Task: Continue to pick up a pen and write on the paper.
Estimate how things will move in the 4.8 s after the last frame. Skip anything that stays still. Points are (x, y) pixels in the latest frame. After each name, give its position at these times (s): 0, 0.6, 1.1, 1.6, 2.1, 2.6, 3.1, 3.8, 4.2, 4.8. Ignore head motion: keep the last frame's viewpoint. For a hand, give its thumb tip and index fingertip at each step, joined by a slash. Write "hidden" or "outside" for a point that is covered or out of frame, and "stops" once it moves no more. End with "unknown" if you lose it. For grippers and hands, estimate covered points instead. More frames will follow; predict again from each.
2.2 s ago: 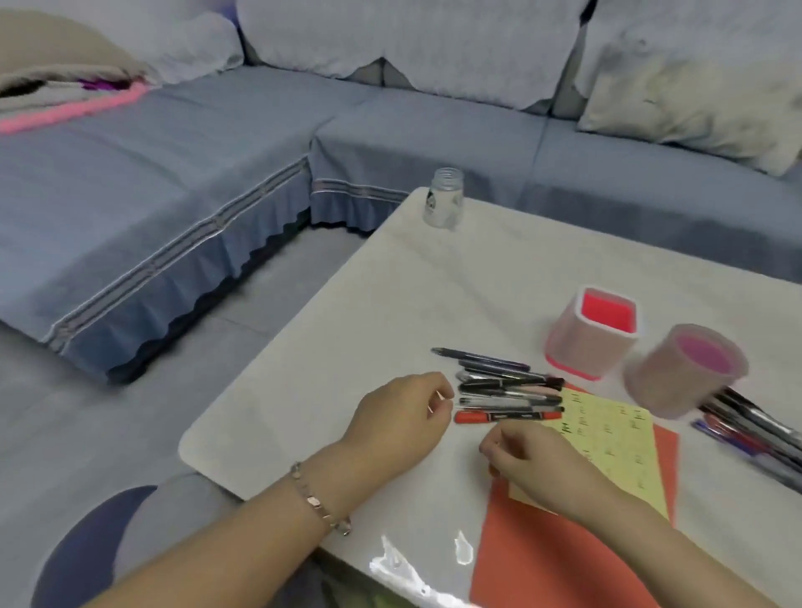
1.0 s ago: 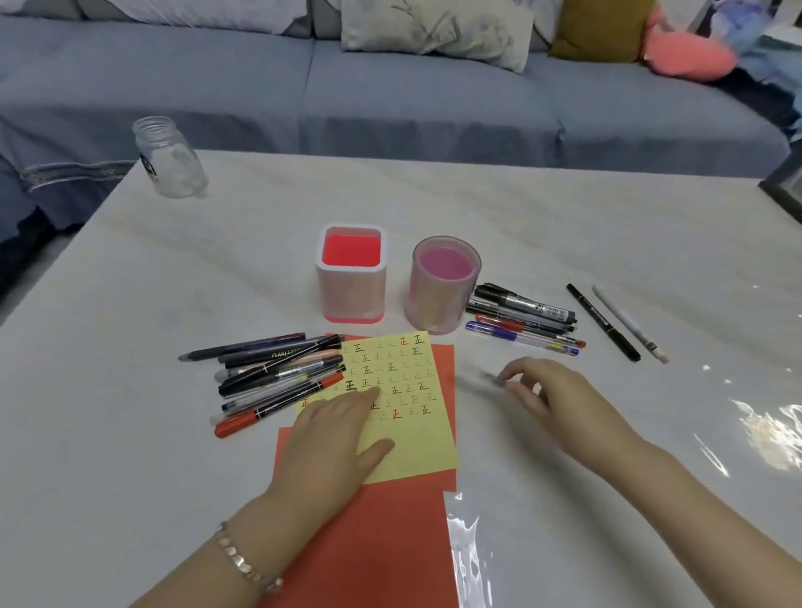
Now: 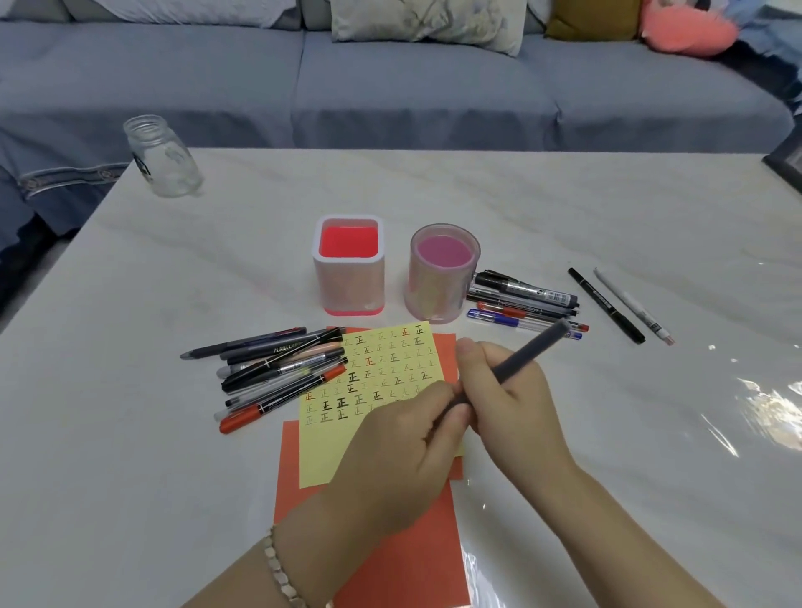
dark gray pen: (511, 364) (546, 400) (544, 378) (504, 380) (498, 378) (498, 379) (500, 378) (495, 379) (498, 379) (500, 392)
left hand: (473, 409)/(485, 411) (338, 424)/(341, 405) (431, 442)/(439, 416) (432, 442)/(447, 415) (432, 444)/(448, 415) (433, 444)/(448, 415) (432, 442)/(448, 414) (433, 443)/(447, 415) (433, 443)/(447, 413) (349, 400)/(357, 381)
right hand: (459, 334)/(486, 393) (511, 379)/(491, 395) (494, 346)/(489, 381) (463, 363)/(472, 393) (456, 363)/(464, 392) (458, 364)/(466, 391) (460, 369)/(467, 393) (459, 369)/(465, 393) (466, 372)/(469, 394) (453, 373)/(466, 394)

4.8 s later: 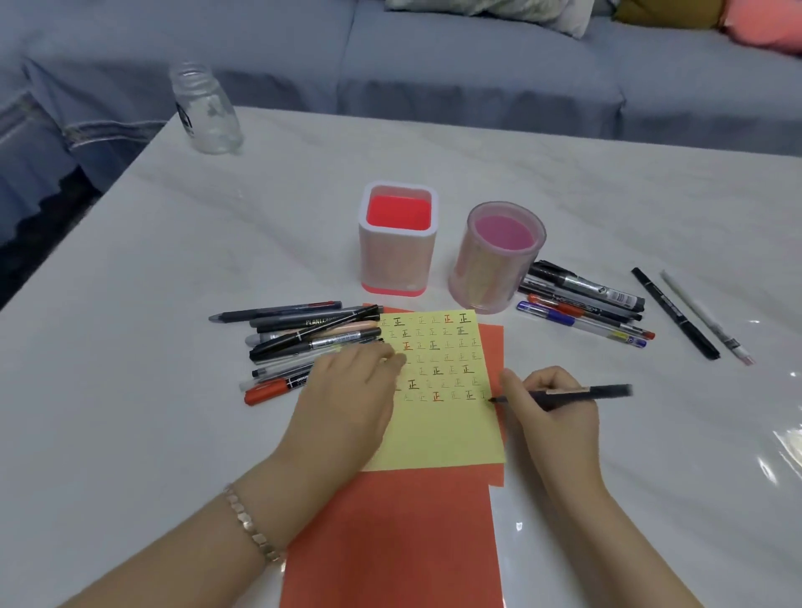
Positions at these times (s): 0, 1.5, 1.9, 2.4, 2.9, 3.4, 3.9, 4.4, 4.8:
dark gray pen: (561, 396) (591, 402) (544, 388) (341, 341) (313, 338) stops
translucent pen with black end: hidden hidden hidden (555, 292) (492, 370) (496, 364) (507, 407) (458, 430) (514, 437)
left hand: (385, 385)/(393, 365) (516, 397)/(492, 408) (482, 391)/(491, 418) (306, 354)/(308, 351) (445, 377)/(448, 326) (411, 367)/(423, 372) (435, 434)/(438, 443) (338, 397)/(346, 382) (318, 394)/(327, 385)
right hand: (503, 368)/(517, 393) (569, 367)/(524, 402) (499, 381)/(495, 412) (574, 299)/(564, 288) (495, 363)/(476, 355) (494, 402)/(466, 362) (429, 380)/(448, 428) (410, 464)/(419, 386) (458, 460)/(470, 404)

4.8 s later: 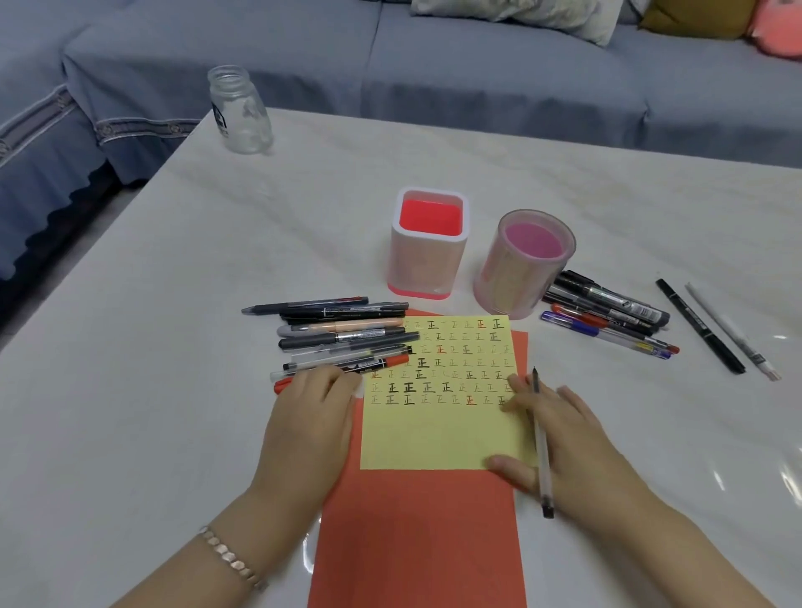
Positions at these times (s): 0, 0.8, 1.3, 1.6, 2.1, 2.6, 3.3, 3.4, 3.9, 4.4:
translucent pen with black end: (541, 443) (574, 418) (615, 422) (563, 398) (500, 407) stops
yellow paper with writing: (441, 392) (465, 388) (490, 390) stops
left hand: (349, 392)/(355, 383) (413, 446)/(400, 392) (433, 434)/(423, 383) (440, 444)/(420, 386) stops
right hand: (487, 463)/(495, 408) (528, 408)/(564, 408) (593, 359)/(567, 370) (517, 347)/(494, 369) (454, 380)/(454, 421) (447, 380)/(449, 419) (449, 385)/(459, 424) (452, 385)/(460, 424) (447, 383)/(453, 423) (448, 387)/(452, 425)

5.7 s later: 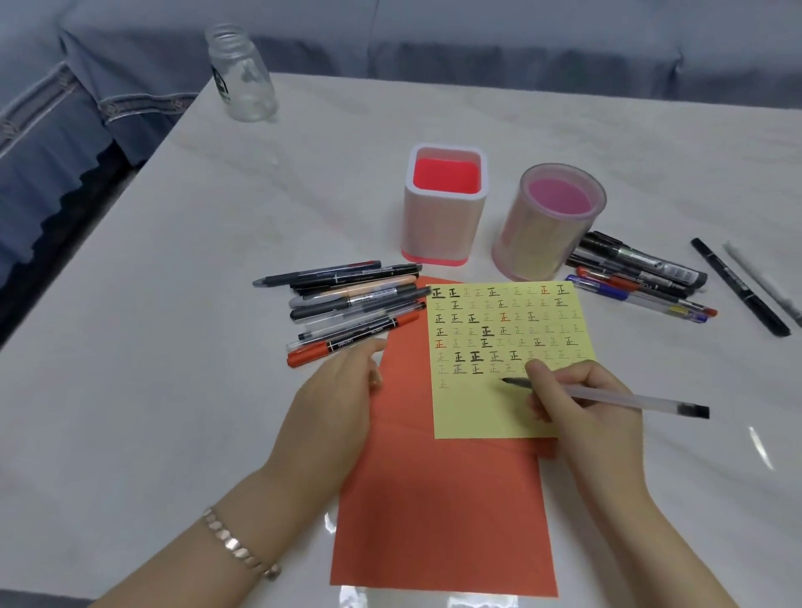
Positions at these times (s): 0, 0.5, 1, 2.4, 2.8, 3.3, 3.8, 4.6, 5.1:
translucent pen with black end: (605, 396) (654, 402) (635, 388) (437, 327) (379, 304) (369, 309) stops
black whiteboard marker: (644, 259) (644, 259) (644, 259) (644, 259) (629, 273) (541, 359) (576, 333) (615, 369) (553, 352)
clear pen cap: hidden (425, 359) (466, 379) hidden hidden hidden hidden hidden hidden
left hand: (364, 368)/(398, 343) (424, 362)/(445, 329) (478, 396)/(468, 376) (398, 327)/(398, 327) (331, 316)/(342, 311) (501, 364)/(503, 314) (534, 387)/(537, 401) (441, 401)/(437, 355) (464, 421)/(452, 361)
right hand: (529, 358)/(542, 390) (565, 357)/(579, 390) (618, 332)/(554, 380) (650, 252)/(635, 227) (644, 289)/(637, 273) (523, 366)/(506, 339) (496, 338)/(540, 365) (558, 334)/(553, 349) (494, 322)/(515, 367)

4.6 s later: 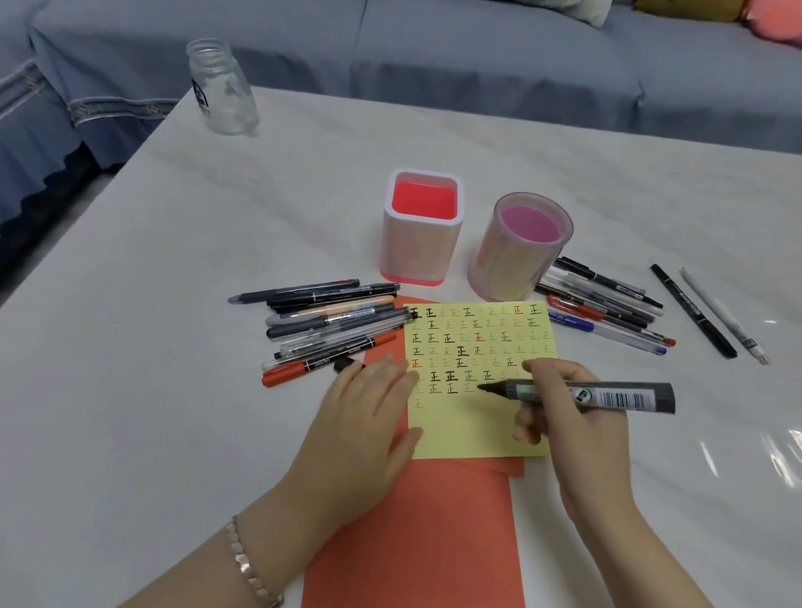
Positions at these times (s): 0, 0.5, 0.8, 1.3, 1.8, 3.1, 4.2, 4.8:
black whiteboard marker: (579, 395) (502, 376) (472, 385) (460, 385) (469, 386) (475, 389) (555, 392) (597, 416)
black marker cap: (347, 365) (347, 365) (347, 365) (347, 365) (347, 365) (347, 365) hidden (384, 373)
left hand: (417, 422)/(414, 375) (438, 442)/(428, 380) (438, 442)/(427, 378) (439, 443)/(427, 378) (441, 442)/(427, 376) (439, 441)/(427, 377) (347, 387)/(370, 351) (380, 371)/(401, 363)
right hand: (529, 358)/(523, 373) (468, 345)/(488, 389) (460, 373)/(473, 404) (454, 371)/(468, 404) (461, 371)/(475, 404) (460, 378)/(474, 407) (510, 361)/(519, 386) (510, 378)/(522, 385)

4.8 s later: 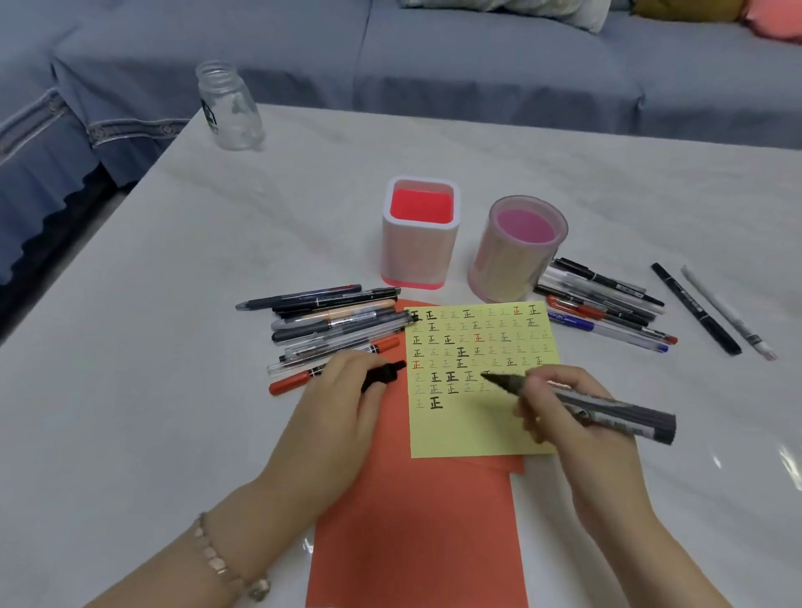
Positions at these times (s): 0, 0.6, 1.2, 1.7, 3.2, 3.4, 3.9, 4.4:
black whiteboard marker: (581, 406) (583, 409) (626, 416) (453, 334) (343, 323) stops
clear pen with blue ends: (606, 331) (606, 331) (606, 331) (591, 329) (541, 368) (545, 381) (592, 407) (557, 379)
black marker cap: (382, 374) (460, 397) (522, 399) (402, 352) hidden hidden hidden hidden
blue pen cap: hidden hidden hidden hidden hidden (460, 414) (370, 361) (336, 388)
left hand: (379, 372)/(400, 365) (481, 409)/(507, 392) (579, 403)/(562, 431) (430, 346)/(437, 341) (478, 397)/(489, 391) (474, 420)/(470, 419) (368, 394)/(378, 375) (459, 432)/(442, 378)
right hand: (506, 376)/(518, 383) (573, 382)/(507, 389) (610, 376)/(610, 420) (582, 321)/(565, 302) (446, 350)/(474, 401) (457, 378)/(473, 426) (516, 373)/(512, 387) (490, 344)/(502, 392)

